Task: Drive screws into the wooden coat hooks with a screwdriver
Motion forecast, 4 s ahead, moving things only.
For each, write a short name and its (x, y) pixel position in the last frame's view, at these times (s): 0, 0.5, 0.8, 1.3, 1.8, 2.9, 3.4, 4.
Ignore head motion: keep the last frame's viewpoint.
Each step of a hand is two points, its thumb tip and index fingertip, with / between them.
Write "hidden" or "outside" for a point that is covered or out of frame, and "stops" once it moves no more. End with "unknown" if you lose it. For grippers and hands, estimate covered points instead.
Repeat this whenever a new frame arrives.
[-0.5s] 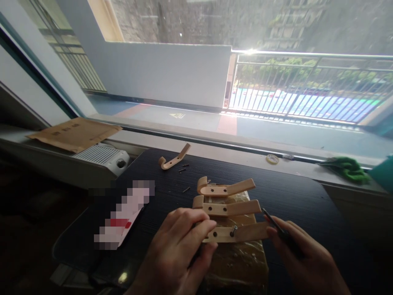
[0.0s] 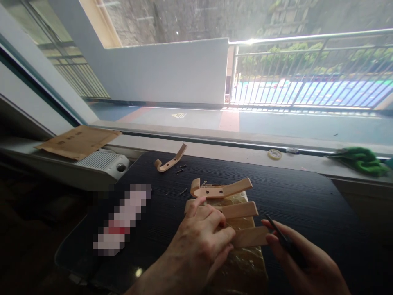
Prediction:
black-handled screwdriver: (282, 238) (280, 238) (280, 237) (269, 266) (263, 265) (246, 256) (248, 249) (245, 254)
wooden coat hook: (238, 238) (237, 239) (238, 240) (238, 243) (236, 242) (225, 248) (224, 249) (232, 247)
left hand: (230, 244)/(236, 244) (229, 244)/(228, 255) (234, 242)/(233, 249) (234, 248)/(231, 254) (232, 245)/(230, 254) (185, 249)/(203, 236) (185, 244)/(205, 232) (231, 252)/(230, 247)
right hand: (269, 238)/(261, 224) (270, 241)/(263, 226) (279, 243)/(276, 225) (275, 274)/(259, 269) (263, 267)/(252, 269) (241, 258)/(211, 260) (253, 256)/(237, 264) (256, 266)/(236, 272)

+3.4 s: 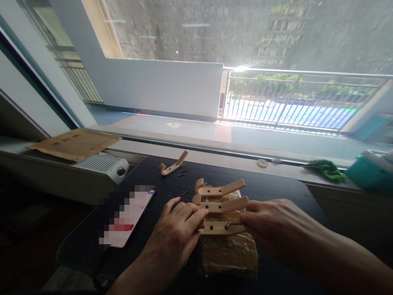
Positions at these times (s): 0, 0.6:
left hand: (195, 227)/(211, 215) (230, 234)/(229, 231)

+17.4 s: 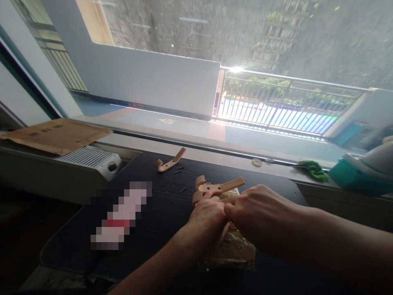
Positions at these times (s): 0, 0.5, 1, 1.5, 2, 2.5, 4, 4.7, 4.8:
left hand: (230, 220)/(231, 222) (232, 224)/(229, 226) (230, 224)/(226, 230) (231, 223)/(229, 228) (231, 223)/(228, 227) (231, 223)/(229, 228) (230, 222)/(232, 223) stops

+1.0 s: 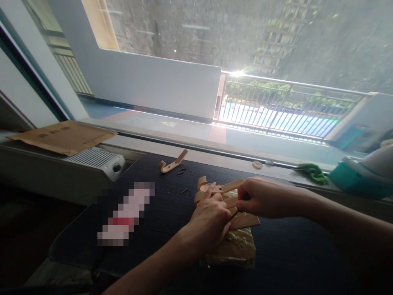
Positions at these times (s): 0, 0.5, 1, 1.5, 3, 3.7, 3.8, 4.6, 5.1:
black-handled screwdriver: (241, 206) (238, 211) (238, 210) (238, 212) hidden hidden (235, 212) (236, 209) (235, 214)
left hand: (231, 223)/(227, 228) (232, 222)/(230, 226) (232, 221)/(229, 225) (232, 222)/(230, 226) (231, 221)/(233, 222) (231, 219)/(232, 221) (231, 220)/(231, 222) (233, 221)/(230, 225) (232, 220)/(231, 226)
right hand: (239, 207)/(252, 214) (241, 211)/(244, 219) (240, 210)/(242, 221) (241, 214)/(242, 220) (242, 223)/(235, 231) unknown

